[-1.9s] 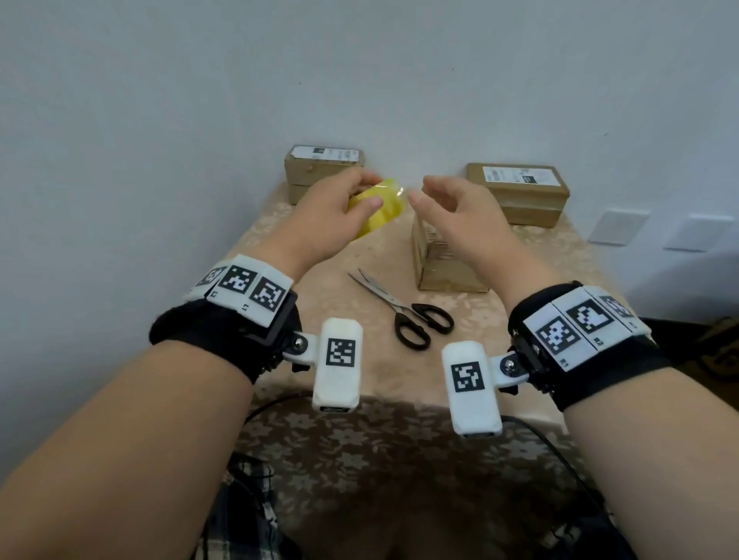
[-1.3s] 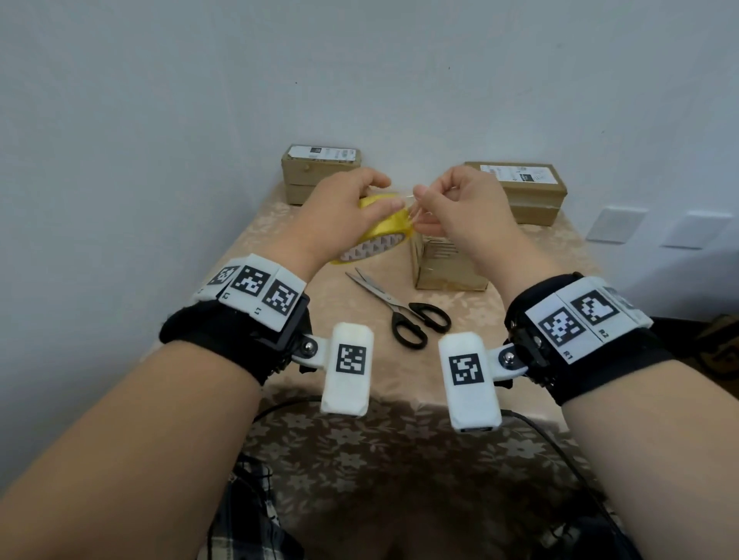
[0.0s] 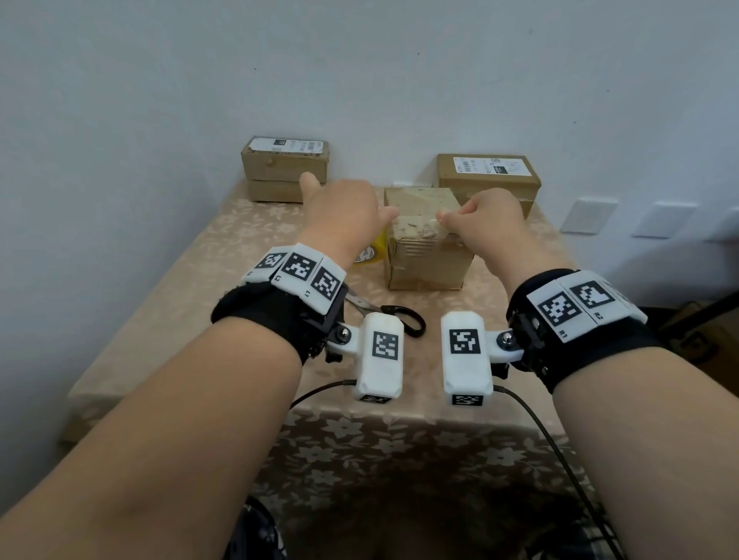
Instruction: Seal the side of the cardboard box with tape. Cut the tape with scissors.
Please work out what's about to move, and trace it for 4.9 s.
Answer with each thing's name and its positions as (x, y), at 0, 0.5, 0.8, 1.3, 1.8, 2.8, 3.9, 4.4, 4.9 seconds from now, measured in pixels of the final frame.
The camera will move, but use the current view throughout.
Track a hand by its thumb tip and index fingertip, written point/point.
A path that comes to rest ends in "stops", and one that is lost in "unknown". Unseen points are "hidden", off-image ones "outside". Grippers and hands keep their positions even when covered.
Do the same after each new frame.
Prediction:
yellow tape roll: (365, 245) (370, 255) (372, 255) (353, 245) (334, 250) (338, 250) (351, 251) (345, 256) (349, 278)
black-handled scissors: (379, 312) (379, 312) (379, 312) (379, 312) (379, 312) (379, 312) (379, 312) (385, 311) (463, 335)
left hand: (397, 201)/(359, 228) (400, 208)/(368, 229) (400, 210)/(366, 231) (352, 252)/(345, 212) (316, 221)/(366, 204) (316, 230)/(357, 196) (343, 227)/(374, 193) (344, 232)/(366, 198) (361, 259)/(356, 227)
right hand: (442, 207)/(459, 227) (442, 218)/(465, 212) (413, 244)/(411, 195) (382, 261)/(388, 206) (392, 251)/(392, 207) (406, 233)/(420, 206) (411, 232)/(412, 236) (397, 325)/(392, 296) (432, 355)/(478, 374)

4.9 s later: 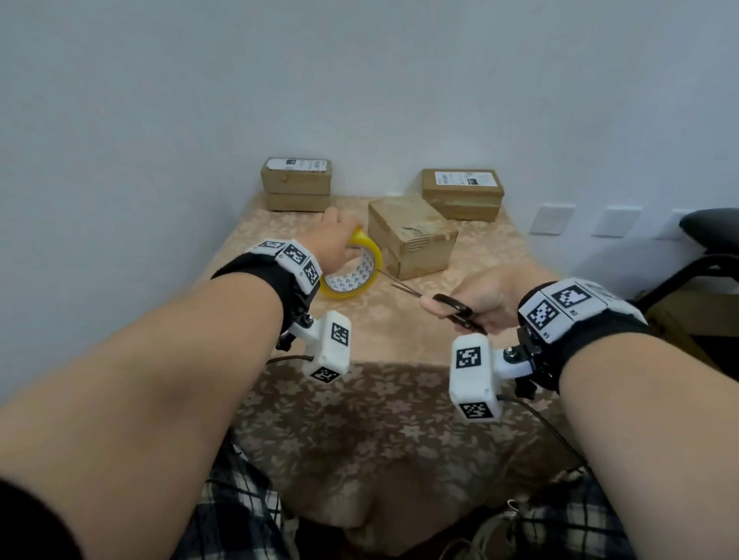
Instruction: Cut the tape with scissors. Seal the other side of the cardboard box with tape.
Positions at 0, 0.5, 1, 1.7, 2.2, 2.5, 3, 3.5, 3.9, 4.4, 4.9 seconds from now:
yellow tape roll: (351, 266) (345, 274) (346, 267) (342, 274) (347, 265) (343, 271) (333, 246) (327, 259) (333, 266) (339, 269) (353, 267)
black-handled scissors: (434, 301) (427, 297) (407, 282) (420, 284) (425, 282) (408, 295) (381, 290) stops
taped cardboard box: (412, 234) (412, 234) (412, 234) (412, 234) (412, 234) (412, 234) (393, 234) (391, 236) (392, 240) stops
left hand: (360, 250)/(356, 227) (358, 266)/(364, 240) (370, 248)/(363, 253) (361, 251)/(354, 255) (367, 249)/(356, 253) (366, 253)/(356, 256) (338, 223)/(336, 234) (341, 226)/(340, 235) (349, 222)/(349, 231) (354, 222)/(354, 232) (361, 223)/(362, 229)
right hand: (410, 310)/(445, 328) (418, 293)/(428, 320) (386, 273)/(403, 302) (391, 288)/(407, 299) (413, 305)/(440, 301) (406, 309)/(425, 308) (394, 228)/(405, 212) (382, 263)/(399, 217) (390, 259)/(412, 236) (401, 232)/(412, 222) (405, 223)/(400, 230)

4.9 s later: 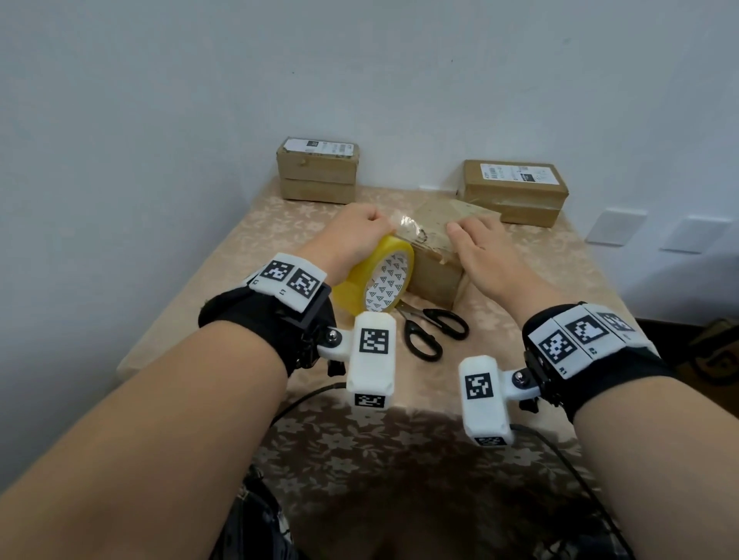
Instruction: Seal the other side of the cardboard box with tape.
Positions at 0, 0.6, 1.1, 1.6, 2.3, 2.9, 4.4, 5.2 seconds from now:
yellow tape roll: (379, 277) (367, 274) (384, 246) (365, 259) (371, 272) (372, 261) (350, 257) (342, 259)
taped cardboard box: (445, 251) (442, 251) (442, 251) (442, 251) (444, 246) (459, 244) stops
left hand: (394, 222)/(394, 230) (391, 215)/(392, 224) (417, 226)/(384, 184) (400, 238)/(390, 213) (408, 245)/(400, 226) (398, 244)/(385, 211) (371, 220)/(360, 208) (379, 238)/(365, 221)
right hand: (451, 225)/(442, 232) (440, 211)/(441, 214) (411, 195)/(419, 209) (432, 185)/(447, 206) (442, 202)/(471, 179) (412, 245)/(414, 205) (408, 219)/(419, 202) (406, 218)/(420, 198)

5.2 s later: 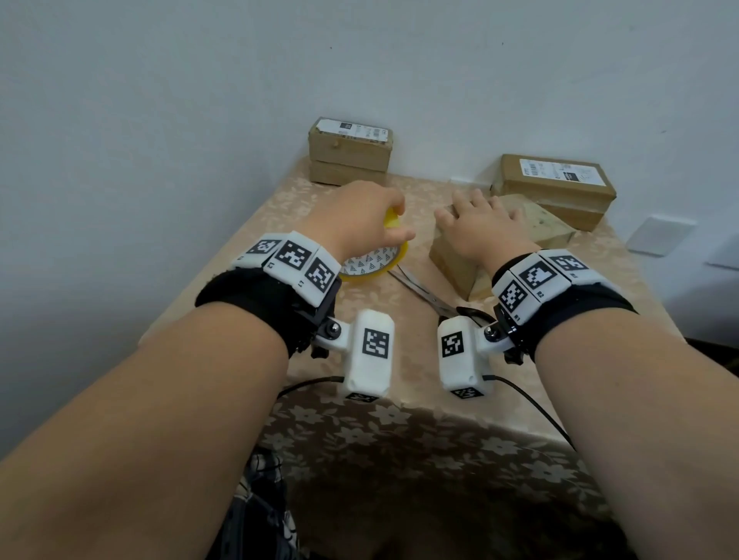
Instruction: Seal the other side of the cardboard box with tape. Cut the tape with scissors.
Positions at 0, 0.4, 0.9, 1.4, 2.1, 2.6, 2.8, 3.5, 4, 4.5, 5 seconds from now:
yellow tape roll: (373, 248) (387, 248) (387, 244) (390, 245) (394, 247) (390, 247) (390, 245) (388, 251) (390, 251) (389, 252) (369, 262)
black-handled scissors: (448, 311) (448, 311) (448, 311) (448, 311) (453, 315) (490, 307) (505, 321) (473, 277) (481, 277) (489, 282) (485, 307)
taped cardboard box: (499, 245) (499, 243) (504, 242) (504, 245) (520, 242) stops
left hand: (416, 229)/(400, 210) (429, 231)/(413, 205) (422, 221)/(412, 199) (426, 223)/(416, 200) (418, 223)/(417, 200) (416, 219)/(412, 202) (417, 219)/(411, 202) (425, 213)/(408, 208) (428, 228)/(403, 232) (422, 235)/(395, 226) (409, 227)/(403, 236)
right hand: (443, 210)/(458, 190) (438, 222)/(462, 188) (444, 213)/(457, 212) (458, 211)/(464, 235) (450, 338)/(461, 311) (488, 323)/(496, 330) (484, 330)/(505, 339) (446, 260)/(458, 296) (458, 268)/(469, 299) (466, 293)/(472, 300) (483, 320)/(491, 316)

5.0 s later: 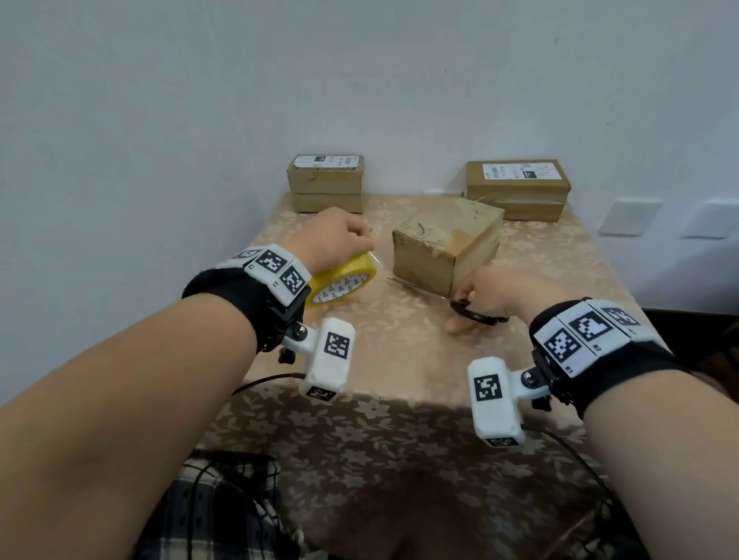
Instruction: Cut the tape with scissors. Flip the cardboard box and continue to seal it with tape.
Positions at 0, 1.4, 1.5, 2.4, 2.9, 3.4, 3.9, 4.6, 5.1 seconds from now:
yellow tape roll: (343, 277) (336, 267) (336, 267) (343, 269) (343, 270) (344, 274) (345, 274) (334, 268) (303, 279)
black-handled scissors: (453, 304) (426, 307) stops
taped cardboard box: (448, 245) (440, 231) (446, 238) stops
left hand: (372, 242)/(370, 251) (356, 222)/(357, 231) (356, 221)/(357, 229) (376, 242)/(365, 231) (371, 242)/(368, 238) (366, 238)/(368, 234) (365, 240)/(368, 236) (350, 236)/(348, 228) (367, 245)/(354, 238)
right hand: (451, 316)/(461, 311) (413, 229)/(421, 234) (414, 233)/(422, 229) (373, 234)/(379, 238) (387, 227)/(392, 235) (392, 231)/(395, 225) (379, 243)/(379, 238) (399, 227)/(418, 244) (448, 258)/(461, 216)

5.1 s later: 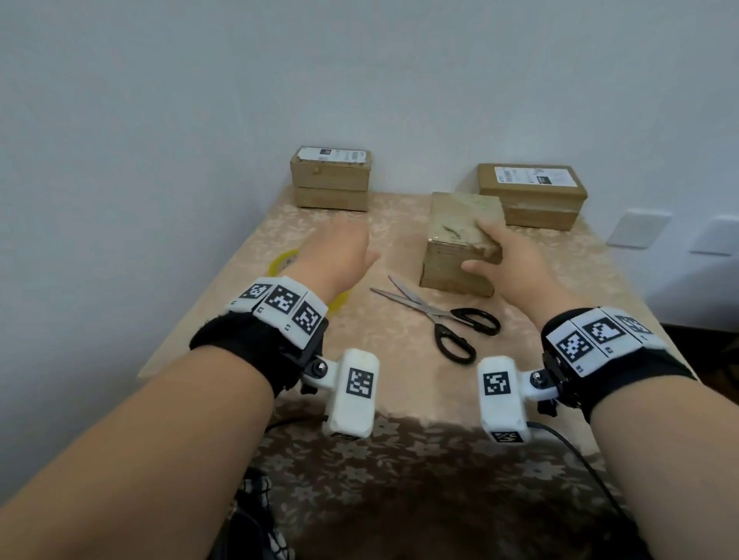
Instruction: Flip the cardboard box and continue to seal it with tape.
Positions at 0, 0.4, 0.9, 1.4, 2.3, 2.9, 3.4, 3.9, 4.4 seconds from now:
yellow tape roll: (308, 281) (308, 273) (308, 273) (308, 273) (308, 273) (308, 273) (324, 295) (323, 274) (410, 184)
taped cardboard box: (463, 242) (456, 250) (460, 234) (451, 222) (453, 236) (458, 248) (454, 247) (457, 247) (453, 253)
left hand: (377, 247)/(363, 238) (447, 236)/(448, 259) (428, 231)/(423, 213) (394, 193)/(390, 215) (405, 214)/(401, 227) (420, 208)/(411, 227) (374, 259)/(351, 235) (346, 231)/(346, 229) (388, 141)/(382, 145)
right hand: (463, 264)/(477, 219) (466, 266)/(469, 228) (472, 218)/(484, 218) (516, 177)/(504, 206) (492, 217)/(495, 228) (484, 216)/(493, 233) (466, 213)/(484, 187) (435, 213)/(438, 189) (411, 177)/(403, 185)

